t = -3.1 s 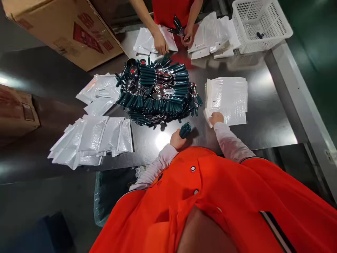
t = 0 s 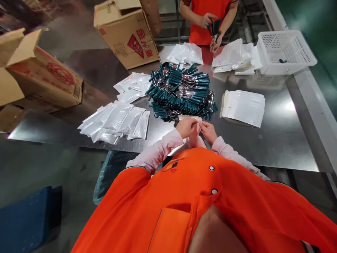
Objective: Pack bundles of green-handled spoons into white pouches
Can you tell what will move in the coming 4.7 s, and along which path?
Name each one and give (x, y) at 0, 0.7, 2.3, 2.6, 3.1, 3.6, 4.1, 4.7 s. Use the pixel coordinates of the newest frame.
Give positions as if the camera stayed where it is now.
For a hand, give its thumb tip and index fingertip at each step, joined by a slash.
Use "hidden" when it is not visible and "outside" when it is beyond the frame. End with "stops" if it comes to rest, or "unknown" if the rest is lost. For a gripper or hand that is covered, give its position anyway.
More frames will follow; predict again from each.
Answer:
white pouch: (195, 137) (193, 136) (186, 129) (137, 120) (125, 116) stops
left hand: (194, 126)/(197, 126) (183, 108)/(183, 111) (182, 132)/(179, 130) (132, 111)/(123, 112) (124, 119)/(118, 118) (154, 129)/(154, 129) (164, 133)/(165, 135) (167, 131)/(168, 133)
right hand: (198, 122)/(197, 128) (193, 128)/(195, 133) (203, 123)/(203, 120) (203, 128)/(203, 128) (199, 133)/(199, 133) (188, 90)/(189, 88) (183, 87)/(182, 81) (183, 81)/(184, 80)

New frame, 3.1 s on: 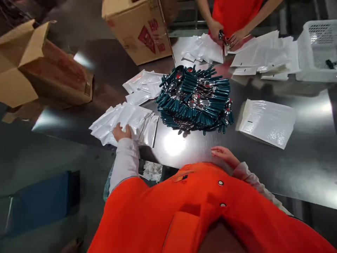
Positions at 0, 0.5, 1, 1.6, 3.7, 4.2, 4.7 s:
bundle of green-handled spoons: hidden hidden (196, 88) (197, 82) (216, 160) (208, 150) hidden
left hand: (132, 127)/(126, 124) (163, 140)/(163, 138) (173, 144)/(173, 145) (176, 143)/(177, 144) (226, 158)/(220, 154) (215, 152)/(212, 149) unknown
right hand: (211, 152)/(211, 149) (204, 100)/(204, 97) (198, 93)/(196, 84) (198, 86)/(199, 85) unknown

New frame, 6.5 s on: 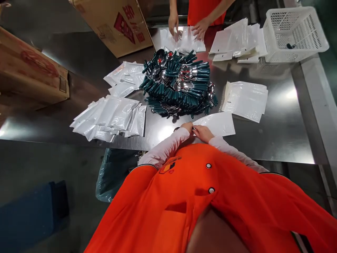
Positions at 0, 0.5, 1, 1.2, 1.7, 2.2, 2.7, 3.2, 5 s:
white pouch: (215, 126) (206, 127) (182, 128) (187, 139) (188, 131) (187, 129) (188, 133) (186, 129) (117, 112)
right hand: (194, 131)/(192, 128) (193, 128)/(193, 122) (178, 130)/(176, 121) (182, 135)/(180, 127) (192, 124)/(189, 124) (192, 116)/(191, 117) (189, 122)/(189, 122) (192, 119)/(191, 118) (193, 138)/(191, 136)

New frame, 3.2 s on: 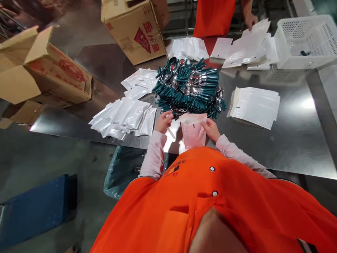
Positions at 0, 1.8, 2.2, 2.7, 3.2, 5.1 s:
white pouch: (193, 131) (130, 113) (135, 115) stops
bundle of green-handled spoons: hidden hidden hidden hidden (201, 93) (209, 120)
left hand: (174, 114)/(172, 113) (133, 107)/(128, 109) (134, 144)/(121, 142) (195, 99)/(203, 90) (190, 98)/(197, 93) (212, 126)/(205, 133)
right hand: (200, 122)/(198, 121) (200, 140)/(197, 139) (205, 130)/(205, 129) (208, 113)/(209, 113) (218, 122)/(218, 124) (205, 116)/(205, 115)

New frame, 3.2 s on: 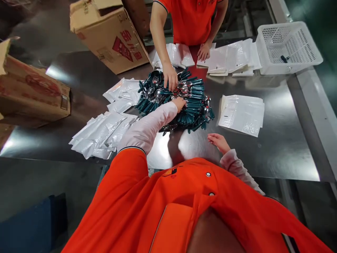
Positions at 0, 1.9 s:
bundle of green-handled spoons: (189, 104) (196, 138)
left hand: (178, 110)/(184, 104) (200, 144)/(193, 151)
right hand: (206, 136)/(207, 136) (192, 134)/(192, 133)

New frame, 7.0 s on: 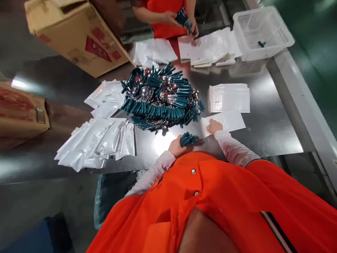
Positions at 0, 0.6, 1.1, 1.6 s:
white pouch: (224, 123) (209, 132) (206, 128) (205, 128)
right hand: (210, 126)/(210, 123) (195, 136)/(193, 135) (196, 137)/(194, 135) (193, 138)/(191, 135)

